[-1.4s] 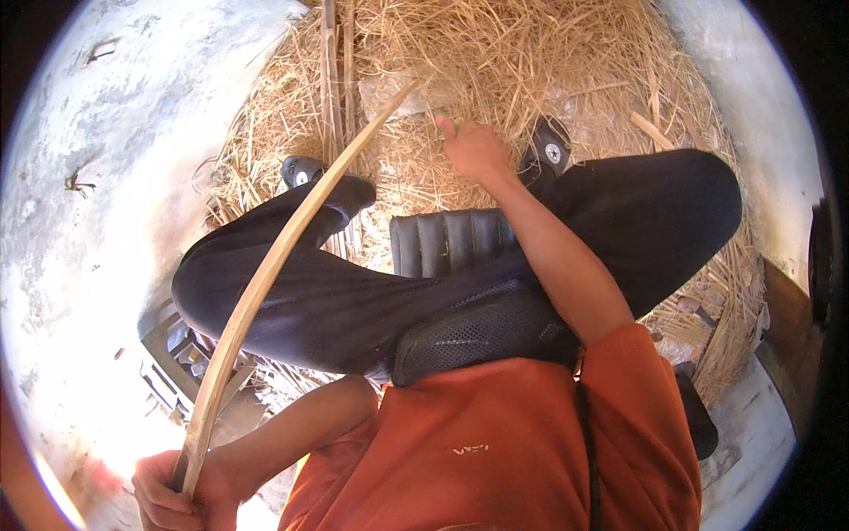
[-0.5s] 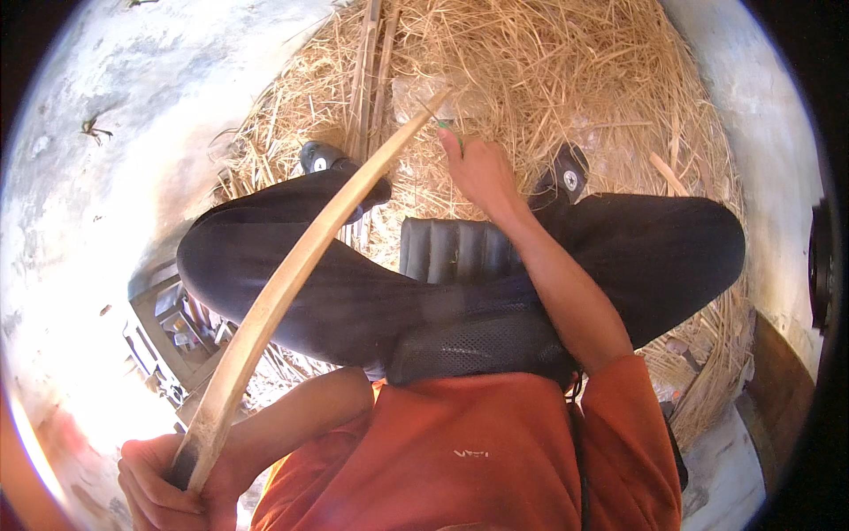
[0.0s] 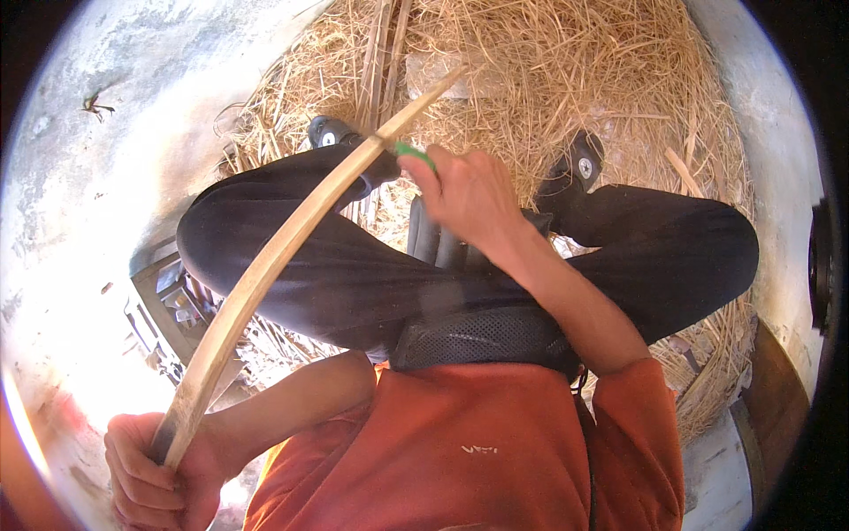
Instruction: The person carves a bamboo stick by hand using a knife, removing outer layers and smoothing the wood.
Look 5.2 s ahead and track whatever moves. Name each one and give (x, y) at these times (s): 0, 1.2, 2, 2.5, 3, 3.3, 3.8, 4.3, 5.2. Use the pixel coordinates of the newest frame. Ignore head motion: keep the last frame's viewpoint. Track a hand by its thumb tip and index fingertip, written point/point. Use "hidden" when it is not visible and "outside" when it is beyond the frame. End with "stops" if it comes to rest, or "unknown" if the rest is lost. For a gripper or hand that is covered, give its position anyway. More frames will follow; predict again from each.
long tapered bamboo stick: hidden hidden (268, 271) (269, 250) (271, 237) (266, 241) (272, 276) (257, 288) (275, 244)
green-handled knife: (405, 149) (400, 183) (494, 113) (455, 98) (517, 97) (472, 72) (387, 167) (424, 143) (473, 101)
right hand: (416, 157)/(441, 175) (416, 188)/(442, 202) (488, 126)/(491, 141) (449, 115)/(466, 127) (520, 95)/(532, 113) (474, 74)/(488, 92) (396, 179)/(415, 199) (426, 159)/(453, 172) (478, 88)/(483, 122)

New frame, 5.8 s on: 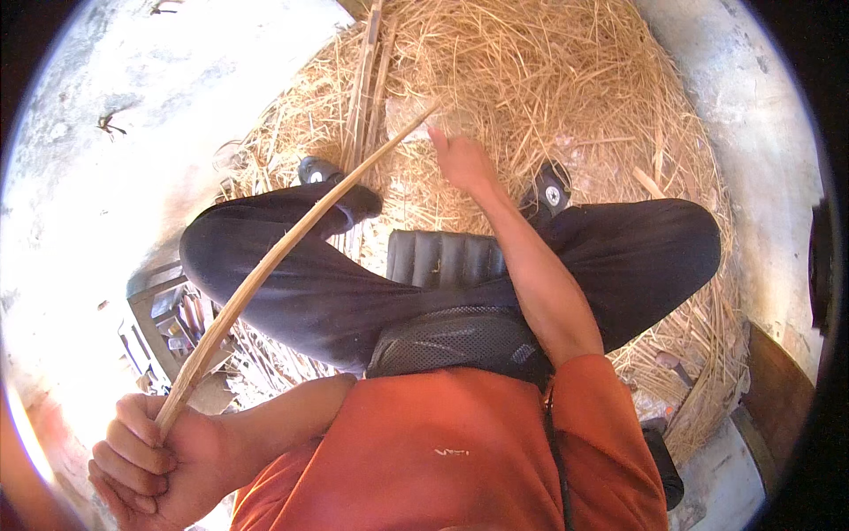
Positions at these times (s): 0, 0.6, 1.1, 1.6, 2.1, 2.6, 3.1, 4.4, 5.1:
long tapered bamboo stick: (261, 272) (260, 278) (247, 306) (263, 295) (258, 294) (258, 282) (254, 277) (260, 271) (248, 292)
green-handled knife: (431, 127) (440, 119) (373, 209) (350, 228) (384, 189) (378, 183) (418, 146) (412, 129) (353, 186)
left hand: (105, 484)/(122, 482) (109, 484)/(104, 467) (139, 507)/(144, 494) (136, 500)/(151, 491) (135, 504)/(155, 495) (115, 480)/(137, 479) (116, 494)/(145, 489) (115, 487)/(134, 484) (117, 498)/(134, 495)
right hand: (436, 127)/(447, 151) (440, 124)/(457, 141) (386, 240)/(390, 239) (349, 245)/(372, 261) (389, 194)/(410, 214) (381, 195)/(411, 219) (417, 151)/(439, 174) (415, 139)/(432, 155) (358, 210)/(373, 221)

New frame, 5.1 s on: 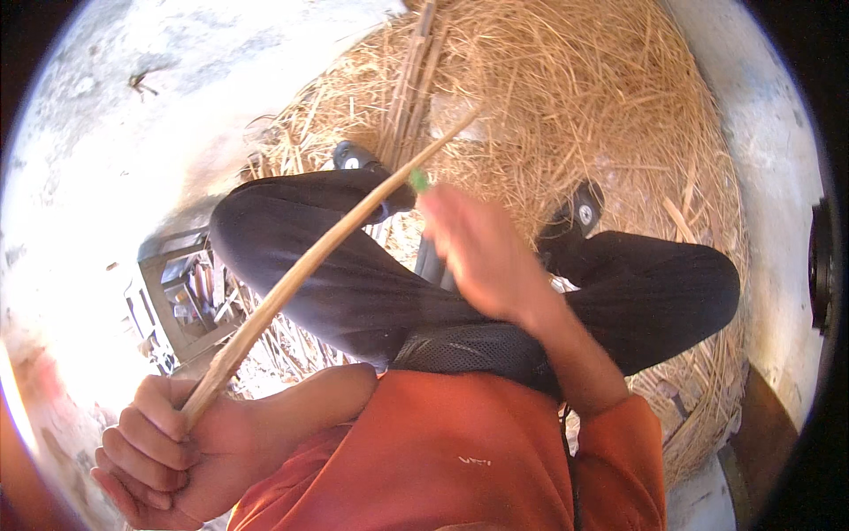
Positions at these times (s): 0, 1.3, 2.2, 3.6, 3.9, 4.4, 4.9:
long tapered bamboo stick: (295, 277) (286, 286) (231, 356) (298, 300) (264, 308) (263, 295) (270, 277)
green-handled knife: (419, 181) (503, 195) (505, 193) (401, 245) (407, 222) (437, 191) (450, 165)
left hand: (123, 494)/(143, 491) (124, 450)/(173, 454) (126, 479)/(165, 465) (134, 494)/(169, 480) (123, 467)/(164, 460) (121, 454)/(159, 448) (120, 472)/(150, 460)
right hand: (425, 207)/(431, 219) (503, 217)/(510, 232) (493, 219)/(506, 221) (404, 264)/(427, 270) (406, 233)/(435, 232) (439, 209)/(451, 217) (467, 173)/(477, 182)

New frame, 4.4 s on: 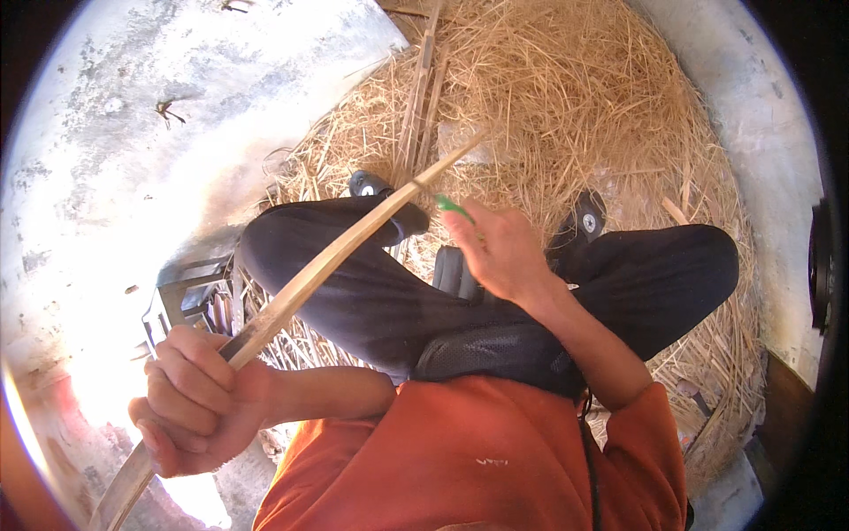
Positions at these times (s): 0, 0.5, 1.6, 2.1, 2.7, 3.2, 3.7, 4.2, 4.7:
long tapered bamboo stick: (302, 285) (305, 278) (333, 259) (285, 300) (287, 325) (265, 319) (279, 292) (316, 253) (249, 291)
green-handled knife: (446, 203) (456, 186) (542, 179) (403, 237) (386, 281) (481, 194) (426, 184) (474, 143) (498, 160)
left hand: (151, 426)/(191, 427) (146, 447)/(179, 440) (123, 444)/(145, 436) (141, 422)/(186, 429) (152, 443)/(201, 450) (132, 402)/(195, 426) (123, 398)/(182, 424) (119, 397)/(163, 423) (108, 341)/(160, 373)
right hand: (449, 217)/(460, 227) (472, 191)/(482, 199) (538, 176)/(549, 192) (414, 248)/(439, 267) (381, 304)/(420, 298) (474, 219)/(489, 232) (432, 193)/(453, 211) (479, 147)/(494, 165) (494, 143)/(496, 157)

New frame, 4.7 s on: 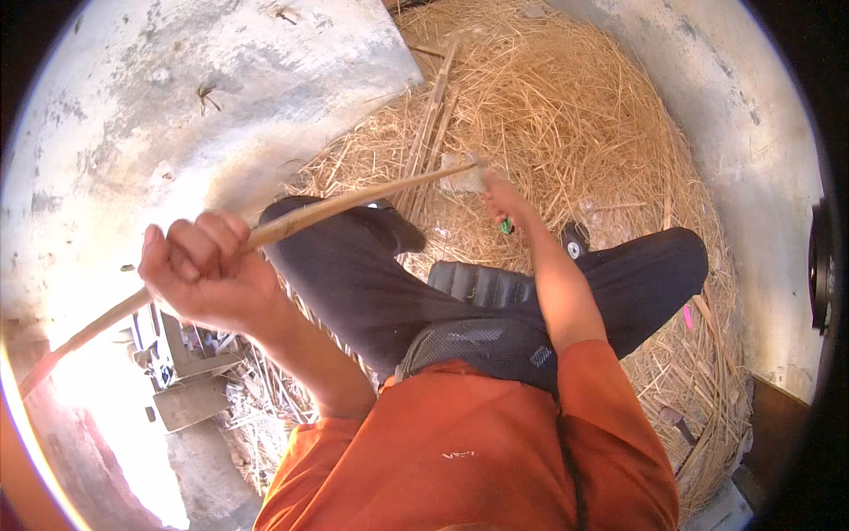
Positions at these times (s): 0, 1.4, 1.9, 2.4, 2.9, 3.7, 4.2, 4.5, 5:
long tapered bamboo stick: (289, 224) (298, 240) (294, 237) (312, 255) (307, 248) (305, 241) (347, 240) (330, 229) (308, 229)
green-handled knife: (491, 190) (460, 150) (391, 225) (492, 214) (440, 193) (444, 202) (483, 185) (479, 183) (464, 165)
left hand: (146, 237)/(184, 282) (147, 259)/(202, 308) (132, 262)/(205, 312) (154, 289)/(218, 328) (143, 282)/(205, 329) (136, 281)/(195, 321) (142, 299)/(201, 339) (128, 272)/(180, 317) (131, 263)/(181, 312)
right hand: (488, 174)/(489, 188) (463, 161)/(465, 187) (396, 246)/(410, 255) (491, 228)/(501, 240) (442, 204)/(450, 219) (445, 212)/(458, 224) (484, 189)/(493, 204) (482, 188)/(487, 207) (472, 177)/(474, 180)

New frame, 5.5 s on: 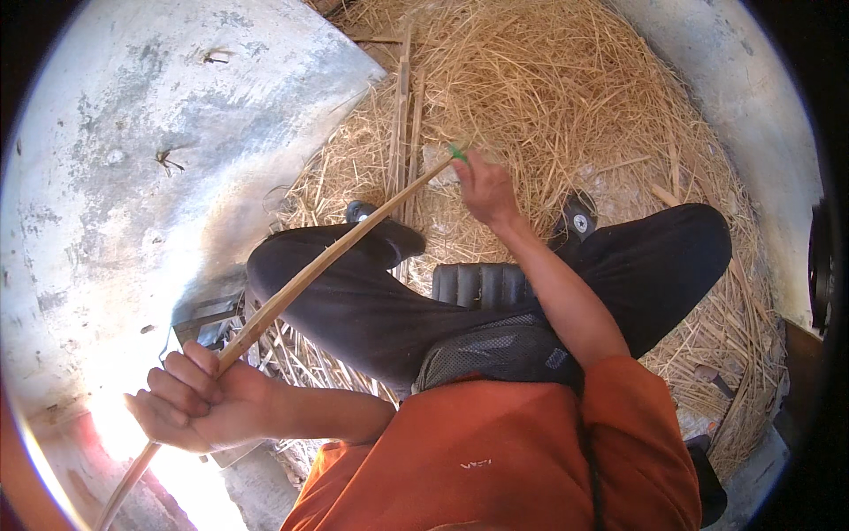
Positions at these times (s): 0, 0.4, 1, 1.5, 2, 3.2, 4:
long tapered bamboo stick: (280, 301) (279, 304) (267, 316) (276, 329) (283, 323) (265, 318) (213, 313)
green-handled knife: (456, 154) (487, 151) (408, 237) (397, 271) (418, 239) (436, 195) (394, 242)
left hand: (130, 396)/(186, 421) (137, 396)/(191, 417) (149, 423)/(199, 429) (163, 448)/(203, 440) (170, 455)/(208, 442) (174, 471)/(166, 398) (123, 436)/(109, 352)
right hand: (473, 166)/(469, 162) (485, 160)/(494, 172) (419, 255)/(437, 259) (412, 283)/(429, 291) (427, 250)/(445, 257) (446, 209)/(442, 216) (397, 262)/(407, 258)

